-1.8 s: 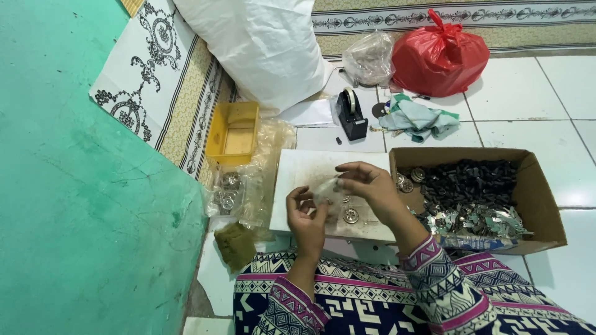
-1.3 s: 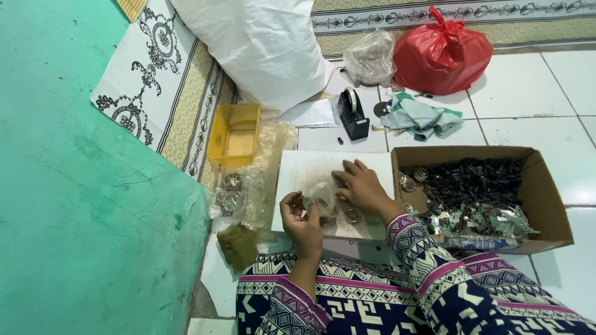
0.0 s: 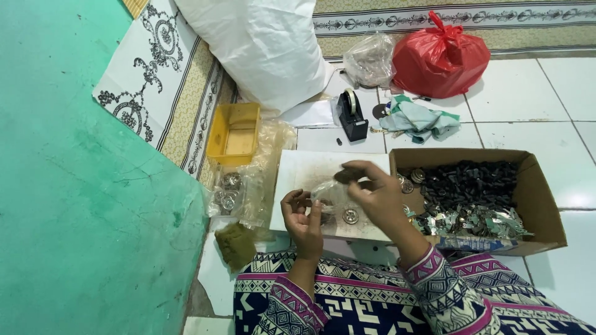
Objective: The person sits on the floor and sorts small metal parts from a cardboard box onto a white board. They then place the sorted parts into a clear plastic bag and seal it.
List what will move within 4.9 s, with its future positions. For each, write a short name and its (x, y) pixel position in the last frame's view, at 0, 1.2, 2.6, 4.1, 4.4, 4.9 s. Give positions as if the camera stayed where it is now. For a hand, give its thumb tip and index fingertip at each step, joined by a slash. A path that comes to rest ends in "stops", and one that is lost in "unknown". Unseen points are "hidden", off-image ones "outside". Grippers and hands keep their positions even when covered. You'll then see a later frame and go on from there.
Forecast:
clear plastic bag: (329, 203) (341, 203) (382, 242) (353, 203) stops
round metal disc: (350, 216) (375, 186) hidden hidden hidden hidden
left hand: (316, 201)/(300, 192) (337, 202)/(313, 184) (360, 223)/(371, 195) (357, 190)/(334, 173) (349, 173)/(330, 157) (340, 175)/(341, 172)
right hand: (349, 186)/(342, 166) (383, 188)/(378, 175) (415, 223)/(401, 229) (357, 168)/(361, 163) (356, 168)/(358, 161) (365, 173)/(361, 171)

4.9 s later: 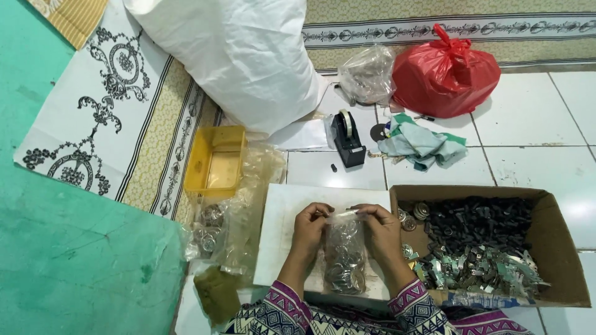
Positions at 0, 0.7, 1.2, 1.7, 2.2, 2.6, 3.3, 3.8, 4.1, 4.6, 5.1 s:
clear plastic bag: (345, 253) (343, 255) (344, 265) (333, 257) (333, 261) (331, 262) (345, 262) (343, 256) (343, 257) (342, 259) (343, 262)
left hand: (331, 220)/(332, 216) (337, 230)/(322, 202) (323, 235)/(335, 232) (335, 238)/(336, 226) (332, 237)/(336, 228) (331, 238)/(336, 226) (330, 244)/(339, 224) stops
right hand: (360, 216)/(356, 214) (345, 225)/(352, 214) (367, 244)/(352, 233) (322, 267)/(340, 230) (323, 266)/(339, 233) (321, 267)/(340, 232) (367, 146)/(367, 149) (355, 142)/(361, 142) (356, 142)/(368, 144) (358, 154)/(368, 158) (358, 151)/(366, 154)

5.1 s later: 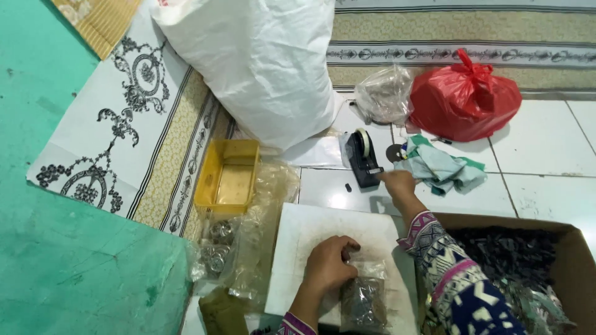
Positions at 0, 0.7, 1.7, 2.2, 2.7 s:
clear plastic bag: (364, 296) (369, 298) (366, 298) (370, 298) (388, 291)
piece of clear tape: (377, 176) (369, 274) (368, 274) (372, 275) hidden
left hand: (352, 273)/(358, 249) (361, 266)/(362, 260) (371, 273)/(370, 254) (379, 278)/(376, 263) (375, 278)/(376, 272)
right hand: (376, 173)/(384, 177) (372, 277)/(370, 274) (368, 280)/(373, 276) (370, 281)/(375, 276) (370, 286)/(393, 262)

